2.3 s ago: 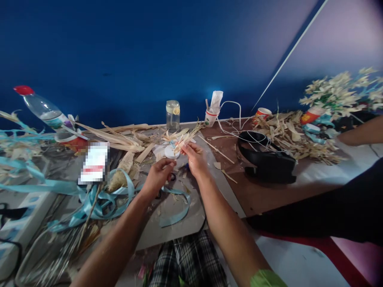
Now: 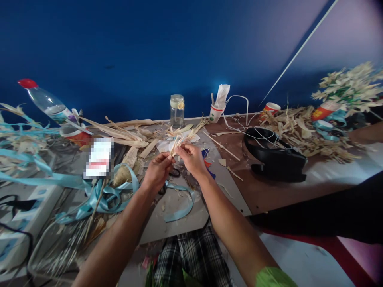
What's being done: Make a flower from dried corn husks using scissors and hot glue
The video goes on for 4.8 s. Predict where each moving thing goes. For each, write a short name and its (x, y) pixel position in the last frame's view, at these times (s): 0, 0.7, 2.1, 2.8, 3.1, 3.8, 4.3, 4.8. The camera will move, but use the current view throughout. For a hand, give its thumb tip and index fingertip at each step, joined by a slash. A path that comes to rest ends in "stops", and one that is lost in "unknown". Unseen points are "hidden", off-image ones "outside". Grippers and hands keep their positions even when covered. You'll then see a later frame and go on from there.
corn husk flower: (175, 147) (172, 145) (166, 146) (168, 148) (173, 152) (167, 145) stops
left hand: (174, 157)/(171, 157) (170, 154)/(168, 156) (164, 156)/(164, 156) (166, 159)/(165, 160) (170, 162)/(169, 163) (165, 156)/(164, 158) stops
right hand: (175, 148)/(178, 155) (177, 146)/(178, 147) (170, 144)/(172, 151) (168, 141)/(169, 141) (169, 144)/(172, 148) (182, 135)/(183, 142) (168, 145)/(170, 151) (179, 143)/(173, 152)

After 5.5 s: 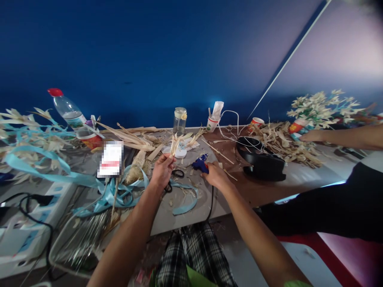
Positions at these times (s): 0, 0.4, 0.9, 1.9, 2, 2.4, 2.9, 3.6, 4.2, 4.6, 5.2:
blue hot glue gun: (200, 165) (214, 156) (195, 160) (192, 162) (191, 163) (192, 162) (192, 162) (193, 161) stops
right hand: (202, 174)/(205, 167) (213, 161)/(210, 159) (188, 165)/(184, 166) (185, 168)/(185, 171) (185, 169)/(185, 172) (185, 169)/(186, 172) (185, 168)/(188, 173) (186, 167)/(189, 172) stops

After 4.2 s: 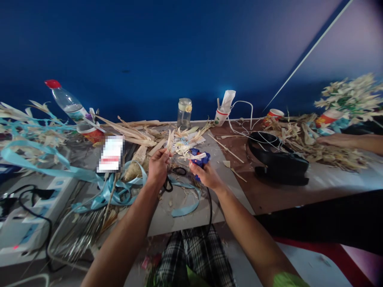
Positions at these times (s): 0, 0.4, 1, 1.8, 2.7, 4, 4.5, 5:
corn husk flower: (170, 141) (171, 141) (171, 141) (170, 141) (180, 145) (181, 148) (176, 146) (176, 145)
left hand: (171, 151)/(168, 153) (172, 151)/(170, 153) (171, 151)/(169, 154) (170, 150)/(168, 152) (176, 154)/(175, 157) (180, 156)/(176, 158) (175, 155)/(174, 156) (173, 155)/(174, 157)
right hand: (190, 164)/(192, 169) (188, 164)/(191, 170) (189, 164)/(191, 170) (191, 165)/(189, 167) (185, 141)/(184, 147) (185, 145)/(185, 151) (182, 149)/(181, 149) (177, 155)/(176, 154)

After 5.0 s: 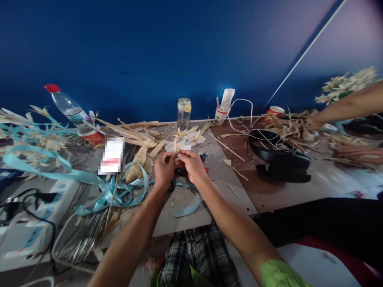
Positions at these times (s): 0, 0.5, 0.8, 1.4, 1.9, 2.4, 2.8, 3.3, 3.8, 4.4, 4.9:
corn husk flower: (177, 146) (176, 146) (176, 145) (180, 147) (177, 148) (177, 149) (181, 152) (183, 162) (180, 161) (181, 161) (175, 147)
left hand: (174, 156)/(174, 158) (172, 157)/(176, 156) (173, 156)/(175, 158) (173, 156)/(175, 160) (171, 156)/(173, 159) (169, 156)/(171, 157) (178, 156)/(179, 155) (179, 158)/(183, 158) (181, 158)/(182, 158) (179, 158)/(181, 158) (174, 154)/(176, 152)
right hand: (177, 156)/(177, 155) (177, 158)/(176, 154) (178, 157)/(177, 155) (182, 147)/(185, 154) (178, 149)/(180, 155) (185, 143)/(182, 149) (188, 147)/(185, 145) (184, 150)/(184, 155) (184, 149)/(186, 155) (184, 146)/(185, 153) (182, 149)/(180, 151)

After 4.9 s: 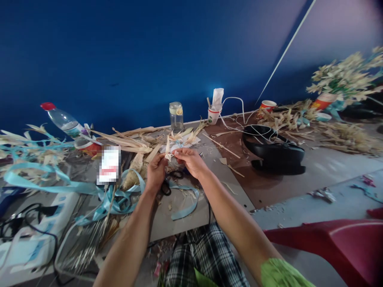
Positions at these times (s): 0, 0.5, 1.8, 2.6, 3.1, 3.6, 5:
corn husk flower: (168, 151) (167, 149) (170, 149) (174, 151) (159, 149) (148, 150) (151, 150)
left hand: (167, 158)/(169, 156) (168, 157)/(168, 157) (167, 159)/(169, 155) (171, 158)/(174, 158) (161, 154)/(160, 155) (155, 153)/(152, 156) (152, 155)/(152, 157)
right hand: (173, 153)/(173, 155) (169, 159)/(169, 155) (175, 155)/(175, 159) (173, 157)/(174, 161) (169, 160)/(169, 159) (190, 145)/(188, 142) (165, 161)/(166, 162)

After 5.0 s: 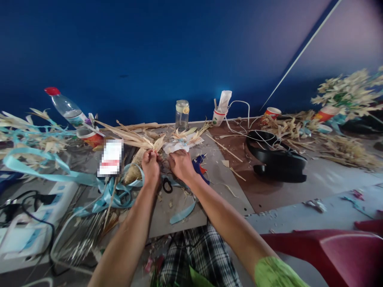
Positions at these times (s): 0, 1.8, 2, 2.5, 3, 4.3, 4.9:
corn husk flower: (156, 145) (162, 149) (168, 152) (172, 153) (168, 152) (168, 147) (171, 152)
left hand: (157, 151)/(156, 153) (166, 153)/(165, 158) (168, 155)/(168, 158) (172, 151)/(170, 161) (169, 150)/(170, 156) (171, 152)/(170, 152) (175, 154)/(168, 166)
right hand: (169, 158)/(169, 159) (177, 147)/(176, 151) (171, 155)/(173, 156) (179, 147)/(181, 156) (178, 149)/(180, 154) (173, 151)/(175, 154) (175, 150)/(178, 157)

